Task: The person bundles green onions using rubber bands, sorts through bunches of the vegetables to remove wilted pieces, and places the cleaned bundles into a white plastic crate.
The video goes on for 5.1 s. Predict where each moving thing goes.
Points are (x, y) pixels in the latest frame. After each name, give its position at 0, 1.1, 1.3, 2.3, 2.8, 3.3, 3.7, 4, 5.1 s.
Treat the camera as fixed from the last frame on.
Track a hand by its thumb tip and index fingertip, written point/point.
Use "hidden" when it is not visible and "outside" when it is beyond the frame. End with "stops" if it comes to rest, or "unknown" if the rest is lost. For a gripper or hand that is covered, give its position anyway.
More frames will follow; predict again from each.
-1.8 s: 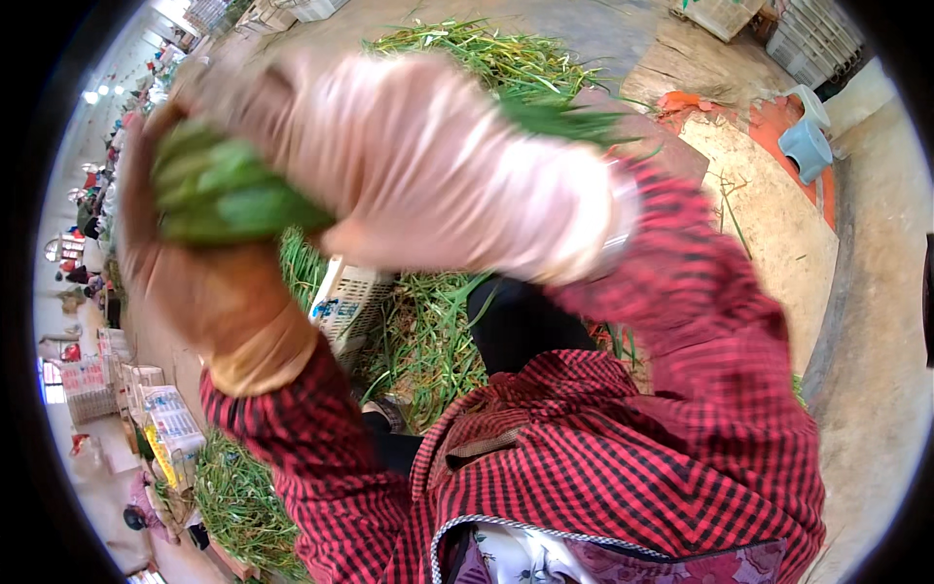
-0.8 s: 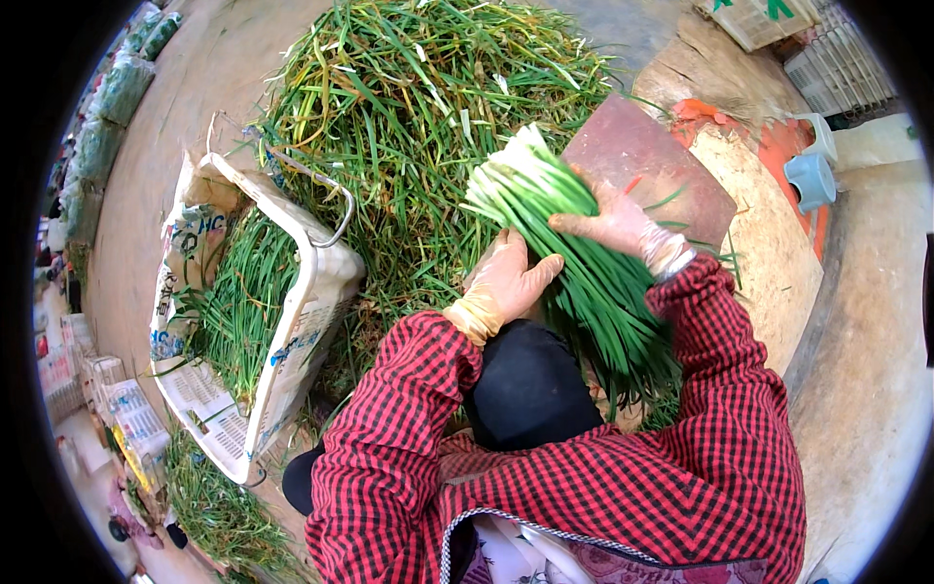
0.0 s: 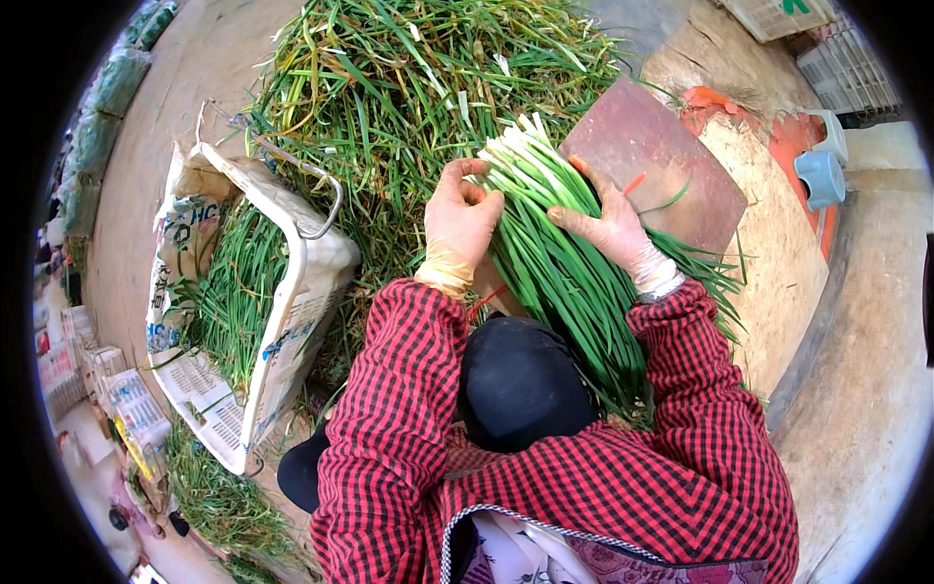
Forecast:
left hand: (497, 190)/(482, 173) (512, 168)/(513, 176) (499, 171)/(505, 179) (515, 174)/(490, 160) (336, 152)/(336, 153) (508, 213)/(487, 211) (504, 207)/(493, 211) (470, 208)/(462, 203) (463, 177)/(455, 176)
right hand: (556, 213)/(579, 163) (553, 215)/(579, 163) (550, 217)/(580, 163) (548, 219)/(579, 163) (550, 216)/(578, 164) (549, 220)/(581, 155) (523, 252)/(559, 160) (529, 247)/(557, 160) (530, 241)/(558, 159)

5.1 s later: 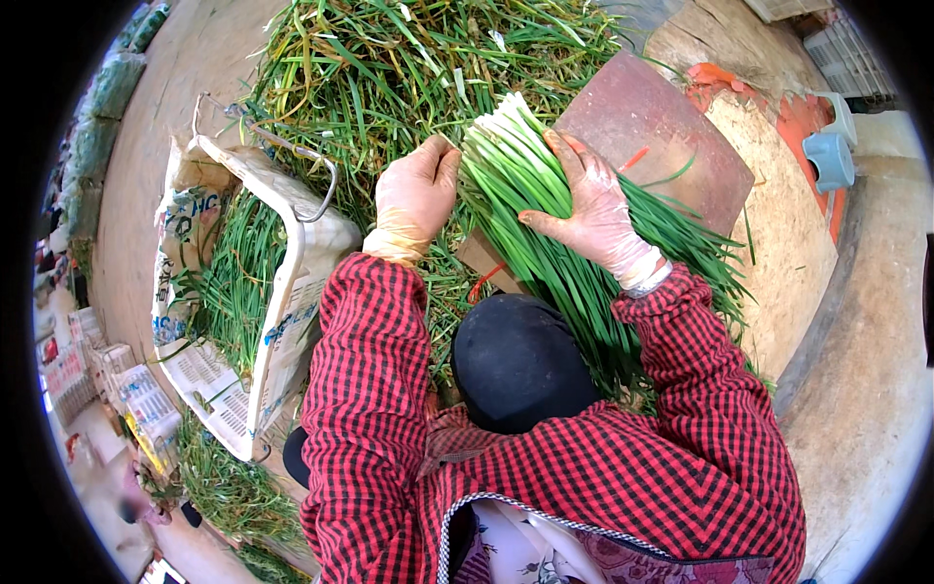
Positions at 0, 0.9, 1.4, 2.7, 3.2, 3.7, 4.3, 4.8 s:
large bunch of green onions: (562, 245) (565, 227) (569, 227) (568, 229) (570, 247) stops
red plastic tie: (487, 276) (487, 276) (616, 144) (526, 268) (531, 239) (528, 245) (532, 211) (532, 197)
left hand: (457, 154)/(449, 154) (454, 209)/(449, 213) (495, 267)/(482, 257) (511, 253)/(516, 254) (507, 225)/(522, 237) (513, 245)/(523, 237) (517, 211)/(520, 215) (519, 198)/(515, 205)
right hand: (528, 216)/(554, 133) (563, 180)/(585, 128) (606, 147)/(623, 151) (584, 145)/(589, 142) (541, 185)/(536, 175) (533, 187)/(530, 182) (537, 197)/(530, 188) (535, 196)/(528, 183)

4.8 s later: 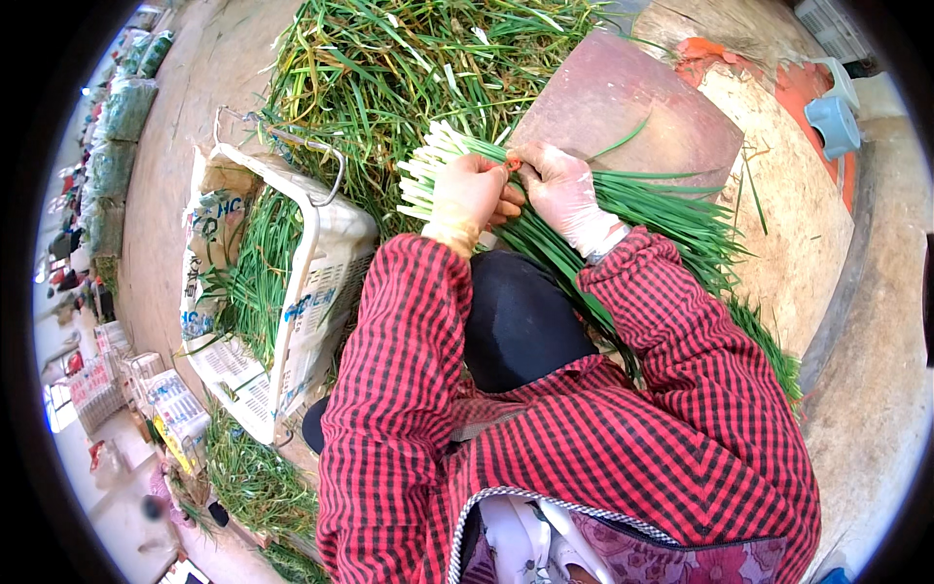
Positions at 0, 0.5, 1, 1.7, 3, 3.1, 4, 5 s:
large bunch of green onions: (562, 204) (564, 203) (546, 212) (608, 133) (640, 140) (639, 137) (661, 24) (578, 140)
red plastic tie: (514, 165) (509, 156) (504, 202) (568, 164) (553, 169) (549, 167) (624, 70) (540, 156)
left hand: (505, 169)/(504, 177) (504, 171)/(509, 177) (459, 139)/(454, 124) (450, 164)/(437, 137) (553, 220)/(545, 122) (550, 219)/(539, 125) (636, 172)/(580, 36) (534, 214)/(499, 151)
right hand: (521, 167)/(514, 156) (514, 159)/(512, 152) (519, 161)/(519, 158) (580, 153)/(575, 154) (570, 196)/(575, 194) (565, 197)/(570, 193) (613, 202)/(618, 150) (548, 186)/(535, 176)

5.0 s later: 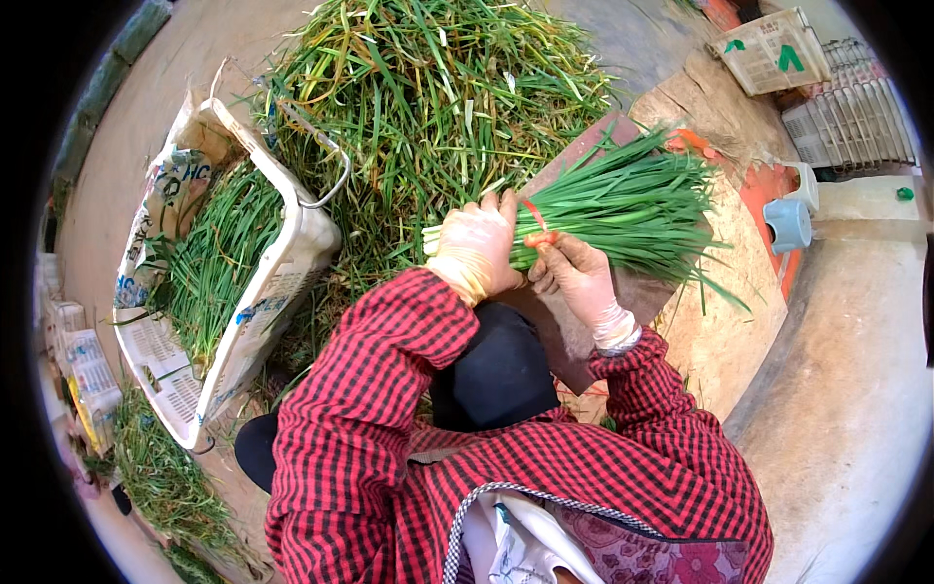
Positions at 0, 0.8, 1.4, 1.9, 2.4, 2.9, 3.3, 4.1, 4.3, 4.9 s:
large bunch of green onions: (584, 216) (551, 177) (210, 475) (223, 503) (227, 511) (324, 572) (317, 573) outside outside outside
red plastic tie: (537, 219) (528, 147) (171, 491) (245, 553) (262, 558) (238, 529) (238, 534) (239, 543) (233, 550) (225, 549)
left hand: (520, 272)/(501, 204) (465, 253)/(478, 204) (190, 505)/(174, 458) (238, 556)/(220, 528) (257, 561)/(231, 533) (260, 539)/(238, 525) (271, 546)/(251, 545) (258, 551)/(244, 547) (264, 565)/(238, 551) (267, 572)/(236, 555)
right hand: (545, 251)/(535, 239) (530, 154)/(510, 192) (289, 527)/(258, 535) (242, 452)/(242, 441) (275, 505)/(304, 499) (277, 529)/(287, 523) outside outside/(326, 577) (291, 563)/(284, 552) (255, 530)/(247, 515)

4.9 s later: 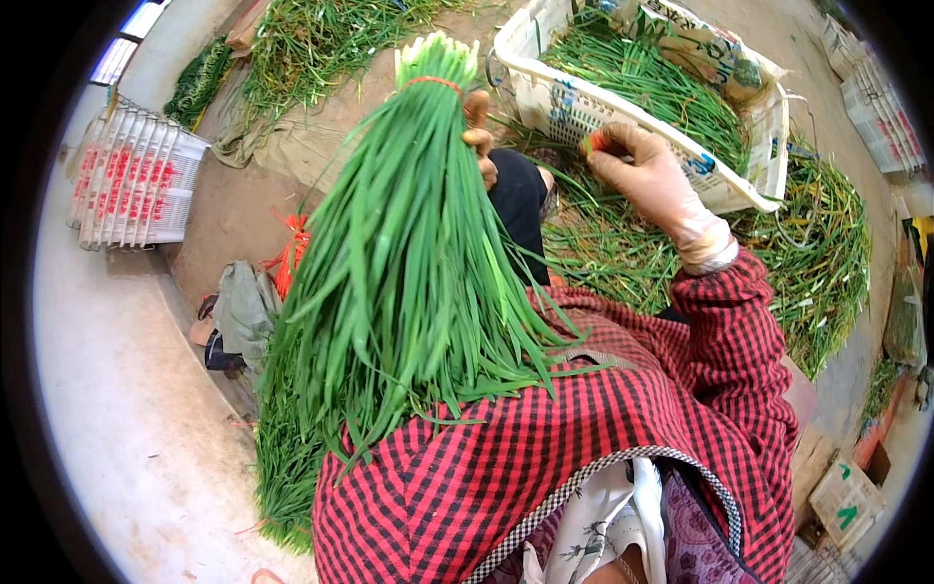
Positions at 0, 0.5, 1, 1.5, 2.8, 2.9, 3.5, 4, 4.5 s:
large bunch of green onions: (412, 241) (396, 243) (375, 264) (369, 309) (304, 506) stops
red plastic tie: (430, 80) (416, 91) (376, 123) (264, 361) (299, 532) stops
left hand: (415, 144)/(442, 97) (402, 161)/(432, 94) (364, 167)/(395, 113) (283, 351)/(292, 320) (329, 313)/(310, 312) (307, 367)/(292, 373) (315, 460)/(312, 459) (324, 454)/(320, 455) (307, 466)/(304, 455)
right hand: (588, 156)/(588, 145) (539, 214)/(528, 225) (556, 236)/(547, 252) (658, 240)/(656, 243) (677, 244)/(674, 246) stops

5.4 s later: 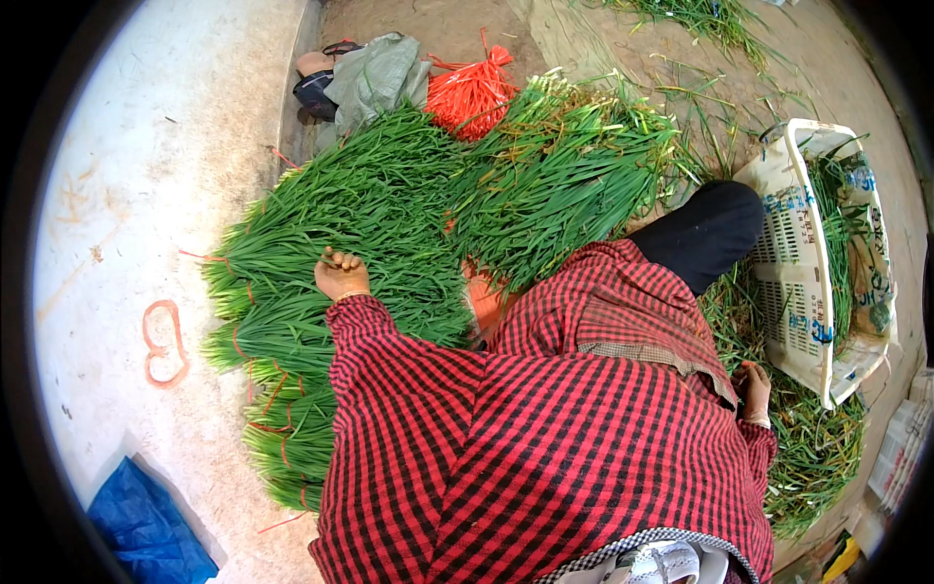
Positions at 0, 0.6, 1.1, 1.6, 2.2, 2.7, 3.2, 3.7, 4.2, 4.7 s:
red plastic tie: hidden hidden hidden hidden hidden hidden (538, 485) (574, 534) (613, 582) (724, 501)
left hand: (321, 257)/(327, 249) (311, 240)/(319, 239) (310, 231)/(316, 234) (321, 200)/(336, 202) (363, 206)/(369, 211) (751, 297)/(764, 296) (726, 319)/(738, 319) (711, 298)/(718, 296) (760, 294)/(766, 289) (793, 168)/(797, 165)
right hand: (749, 363)/(744, 362) (747, 362)/(743, 362) (747, 364)/(743, 364) (747, 364)/(743, 363) (744, 363)/(739, 363) (753, 520)/(759, 512) (563, 468)/(559, 467) (582, 456)/(579, 455) (618, 583)/(620, 582) (744, 519)/(750, 516)

